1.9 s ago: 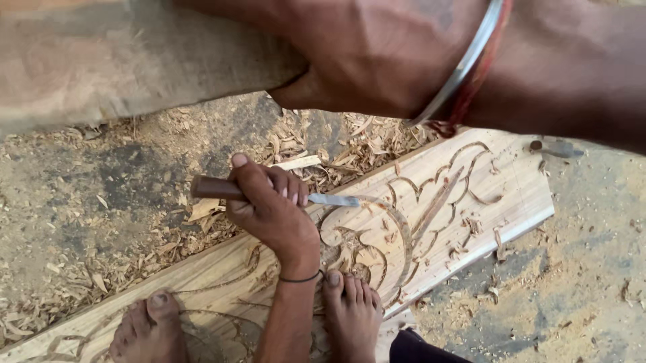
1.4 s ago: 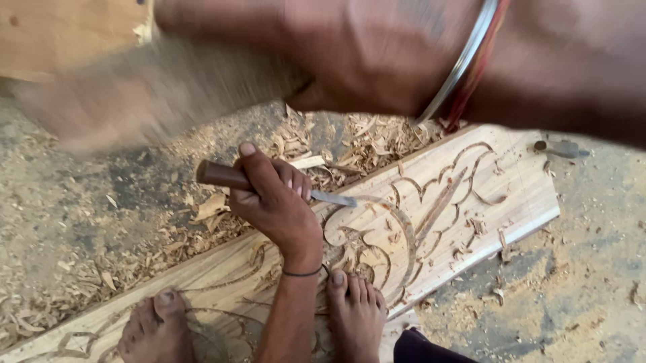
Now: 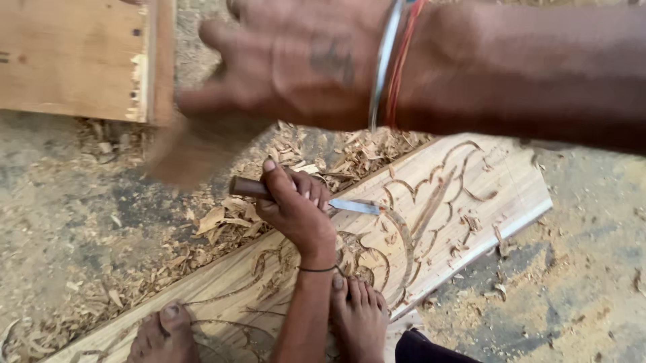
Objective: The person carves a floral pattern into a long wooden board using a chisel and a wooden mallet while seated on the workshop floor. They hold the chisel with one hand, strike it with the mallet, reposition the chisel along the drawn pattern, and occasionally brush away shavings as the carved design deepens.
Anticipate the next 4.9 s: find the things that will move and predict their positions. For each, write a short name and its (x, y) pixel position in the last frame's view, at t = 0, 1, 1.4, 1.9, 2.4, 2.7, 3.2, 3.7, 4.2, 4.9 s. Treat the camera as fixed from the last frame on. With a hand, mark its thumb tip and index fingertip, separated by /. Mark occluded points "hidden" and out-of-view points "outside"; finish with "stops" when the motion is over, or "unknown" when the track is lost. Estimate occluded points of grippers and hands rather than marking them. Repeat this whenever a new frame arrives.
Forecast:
wooden block mallet: (217, 129) (238, 118) (264, 82) (297, 74) (305, 56) (305, 26) (351, 43) (283, 35) (312, 72) (330, 59)
chisel with dark wooden handle: (301, 198) (292, 187) (299, 178) (315, 169) (320, 164) (323, 164) (342, 166) (310, 162) (320, 165) (327, 164)
left hand: (263, 160)/(287, 190) (272, 148)/(292, 177) (285, 137)/(303, 166) (308, 126)/(322, 154) (314, 119)/(325, 147) (318, 120)/(332, 149) (335, 116)/(343, 139) (302, 115)/(318, 142) (316, 115)/(330, 139) (323, 118)/(334, 139)
right hand: (343, 295)/(345, 279) (336, 295)/(340, 279) (335, 295)/(338, 279) (333, 294)/(336, 277) (333, 294)/(336, 279) (333, 294)/(334, 277) (333, 298)/(335, 280) (329, 297)/(330, 280) stops

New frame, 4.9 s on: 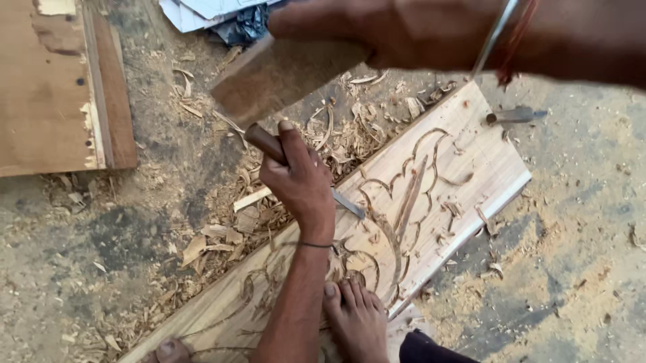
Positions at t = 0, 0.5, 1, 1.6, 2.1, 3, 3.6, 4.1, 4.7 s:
wooden block mallet: (295, 67) (310, 17) (295, 50) (317, 38) (313, 61) (284, 38) (321, 65) (446, 45) (444, 247)
chisel with dark wooden handle: (304, 173) (303, 170) (307, 169) (313, 170) (325, 171) (314, 168) (328, 176) (326, 17) (391, 152)
left hand: (291, 129)/(307, 148) (293, 121)/(309, 143) (296, 119)/(312, 141) (303, 122)/(319, 144) (317, 121)/(330, 144) (307, 118)/(321, 146) (308, 117)/(317, 134) outside (428, 119)/(428, 107)
right hand: (332, 302)/(332, 286) (333, 304)/(333, 289) (333, 301)/(333, 285) (334, 306)/(334, 290) (335, 308)/(334, 292) (326, 310)/(327, 301) (329, 298)/(327, 279) (324, 290)/(327, 271) (369, 307)/(369, 293)

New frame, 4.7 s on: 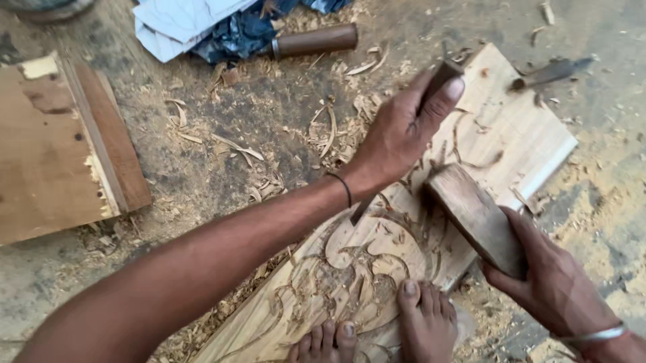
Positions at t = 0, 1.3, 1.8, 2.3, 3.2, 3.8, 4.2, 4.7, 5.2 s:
wooden block mallet: (482, 224) (619, 160) (603, 69) (584, 53) (553, 58) (590, 29) (544, 50) (540, 45) (551, 12)
chisel with dark wooden handle: (406, 139) (469, 140) (457, 145) (410, 140) (445, 137) (418, 122) (426, 132) (420, 134) (395, 138)
left hand: (441, 99)/(442, 79) (519, 125)/(504, 126) (501, 126)/(486, 130) (451, 108)/(448, 107) (490, 117)/(478, 119) (457, 93)/(452, 94) (462, 105)/(459, 103) (459, 105)/(453, 106) (428, 107)/(426, 105)
right hand: (408, 294)/(407, 281) (426, 299)/(429, 288) (425, 294)/(427, 284) (422, 294)/(426, 282) (426, 292)/(430, 279) (429, 291)/(433, 279) (427, 293)/(432, 277) (429, 289)/(433, 276) (431, 289)/(437, 275)

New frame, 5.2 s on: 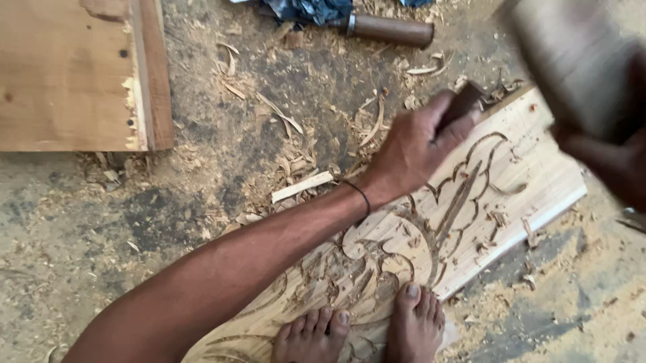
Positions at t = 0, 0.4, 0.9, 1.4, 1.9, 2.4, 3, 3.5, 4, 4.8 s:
wooden block mallet: (580, 71) (536, 77) (566, 74) (561, 75) (550, 84) (534, 69) (502, 68) (488, 57) (506, 33) (481, 85)
chisel with dark wooden handle: (424, 146) (409, 149) (405, 138) (435, 143) (437, 150) (410, 148) (391, 148) (379, 150) (363, 155) (361, 171)
left hand: (470, 125)/(459, 123) (455, 120)/(446, 116) (445, 99)/(445, 98) (487, 118)/(477, 120) (486, 125)/(476, 126) (462, 116)/(450, 123) (427, 110)/(427, 109) (412, 106)/(409, 113) (386, 112)/(388, 103) (391, 136)/(388, 131)
right hand: (405, 297)/(413, 285) (407, 292)/(417, 284) (409, 292)/(418, 284) (412, 294)/(421, 287) (415, 293)/(421, 289) (407, 294)/(416, 287) (406, 294)/(418, 281) (408, 293)/(418, 281) (418, 286)/(427, 280) (410, 286)/(420, 278)

